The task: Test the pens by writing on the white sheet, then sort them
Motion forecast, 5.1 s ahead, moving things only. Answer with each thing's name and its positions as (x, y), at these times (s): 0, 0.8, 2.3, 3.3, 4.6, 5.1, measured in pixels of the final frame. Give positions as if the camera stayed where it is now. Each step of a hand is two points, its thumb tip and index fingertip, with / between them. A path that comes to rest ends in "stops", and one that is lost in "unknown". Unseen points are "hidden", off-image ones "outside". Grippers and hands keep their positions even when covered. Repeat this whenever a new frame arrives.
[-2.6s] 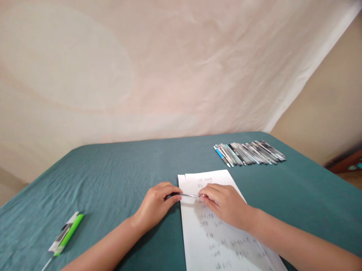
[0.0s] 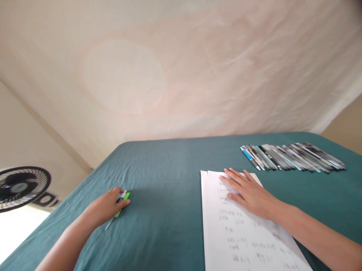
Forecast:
green click pen barrel: (123, 202) (171, 186) (166, 196) (206, 186) (201, 184) (202, 184)
thin ink refill: (110, 221) hidden hidden (222, 186) (221, 188) (221, 189)
left hand: (129, 199)/(123, 197) (174, 188)/(174, 189) (173, 197)/(168, 201) (217, 186)/(217, 183) (212, 181)/(212, 179) (213, 181)/(214, 180)

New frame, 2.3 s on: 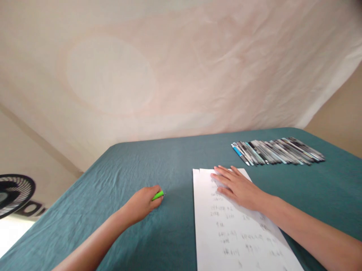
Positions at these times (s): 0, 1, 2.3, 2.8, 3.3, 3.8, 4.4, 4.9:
green click pen barrel: (157, 196) (196, 185) (191, 183) (192, 183) (193, 183) (193, 184) (197, 187) (200, 189)
grey pen grip with white tip: hidden hidden hidden hidden hidden (197, 189) (200, 189) (204, 196)
left hand: (164, 197)/(159, 202) (207, 183)/(207, 180) (202, 178)/(203, 177) (203, 179)/(204, 178) (205, 179)/(205, 179) (204, 179)/(206, 177) (201, 177)/(210, 179) (213, 198)/(216, 184)
right hand: (221, 190)/(212, 176) (214, 186)/(214, 192) (213, 190)/(213, 193) (212, 191)/(213, 193) (213, 190)/(214, 194) (216, 186)/(216, 189) (216, 190)/(209, 186) (214, 190)/(211, 189)

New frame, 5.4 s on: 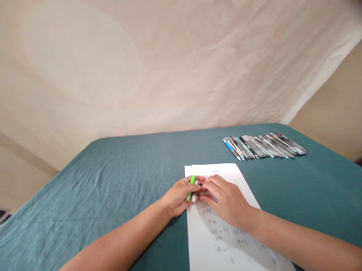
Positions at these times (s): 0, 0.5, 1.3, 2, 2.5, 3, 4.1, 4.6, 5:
green click pen barrel: (191, 187) (187, 186) (191, 187) (191, 188) (195, 190) (193, 190) (191, 188) (197, 194) (198, 194)
grey pen grip with white tip: (195, 195) (192, 191) (194, 195) (194, 197) (195, 202) (194, 200) stops
left hand: (203, 189)/(204, 180) (197, 184)/(201, 177) (203, 189)/(205, 182) (205, 193)/(209, 182) (208, 206)/(212, 180) (204, 204)/(208, 178) (204, 192)/(209, 181) (211, 201)/(212, 198) (211, 202)/(213, 194)
right hand: (204, 197)/(204, 195) (212, 183)/(210, 183) (212, 184)/(208, 183) (207, 193)/(203, 191) (209, 199)/(204, 196) (211, 193)/(207, 194) (216, 182)/(211, 182) (213, 186)/(207, 185) (212, 190)/(203, 186)

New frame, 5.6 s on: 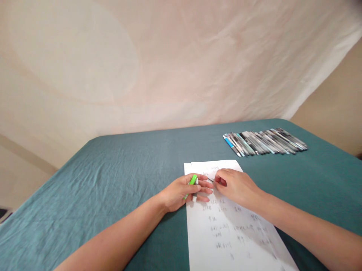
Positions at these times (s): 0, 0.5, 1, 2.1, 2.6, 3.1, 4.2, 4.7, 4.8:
green click pen barrel: (191, 184) (191, 183) (193, 183) (194, 177) (195, 176) (197, 179) (195, 183) stops
grey pen grip with white tip: (195, 193) (207, 189) (208, 194) (206, 192) (226, 153) (221, 162) (209, 181) stops
thin ink refill: (212, 181) (213, 171) (214, 169) (202, 165) (205, 166) (207, 172) hidden hidden hidden
left hand: (204, 190)/(208, 180) (204, 186)/(208, 177) (205, 185)/(211, 180) (199, 176)/(202, 183) (200, 177)/(206, 182) (203, 181)/(208, 183) (199, 183)/(202, 184) stops
right hand: (219, 183)/(221, 185) (216, 172)/(216, 175) (219, 167)/(216, 168) (208, 194)/(212, 191) (231, 154)/(226, 155) (223, 164)/(218, 162) (214, 181)/(213, 183) (213, 181)/(211, 175) (214, 181)/(213, 179)

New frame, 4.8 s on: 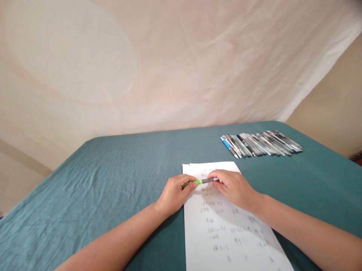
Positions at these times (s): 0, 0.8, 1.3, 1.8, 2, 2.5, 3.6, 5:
green click pen barrel: (192, 184) (192, 182) (192, 183) (191, 185) (188, 182) (179, 169) (175, 174) (201, 187)
grey pen grip with white tip: (208, 181) (206, 179) (205, 180) (205, 185) (205, 181) (183, 192) (184, 200) (204, 211)
left hand: (196, 183)/(200, 185) (194, 180)/(198, 185) (194, 180)/(197, 186) (195, 184)/(197, 191) (193, 180)/(195, 179) (178, 163)/(182, 167) (172, 162)/(171, 180) (201, 180)/(203, 174)
right hand: (212, 182)/(210, 180) (213, 181)/(210, 176) (214, 181)/(210, 179) (214, 186)/(215, 189) (214, 183)/(214, 185) (212, 185)/(211, 188) (210, 184)/(210, 187) (201, 213)/(203, 216)

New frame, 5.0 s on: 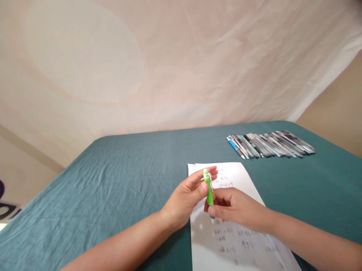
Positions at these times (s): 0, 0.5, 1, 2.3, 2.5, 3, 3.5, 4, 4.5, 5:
green click pen barrel: (209, 188) (261, 156) (255, 163) (259, 158) (262, 161) (262, 164) (248, 169) (248, 164) (244, 167) (242, 169)
grey pen grip with white tip: (212, 212) (242, 153) (237, 163) (235, 160) (236, 162) (232, 166) (222, 172) (226, 169) (227, 172) (226, 173)
white sheet with handwriting: (231, 218) (231, 218) (231, 218) (224, 221) stops
right hand: (209, 213)/(211, 217) (242, 156)/(238, 155) (240, 170)/(234, 165) (241, 158)/(232, 157) (242, 164)/(236, 159) (237, 165)/(231, 163) (226, 171)/(221, 170) (227, 166)/(224, 167) (226, 172)/(227, 174) (225, 172)/(225, 174)

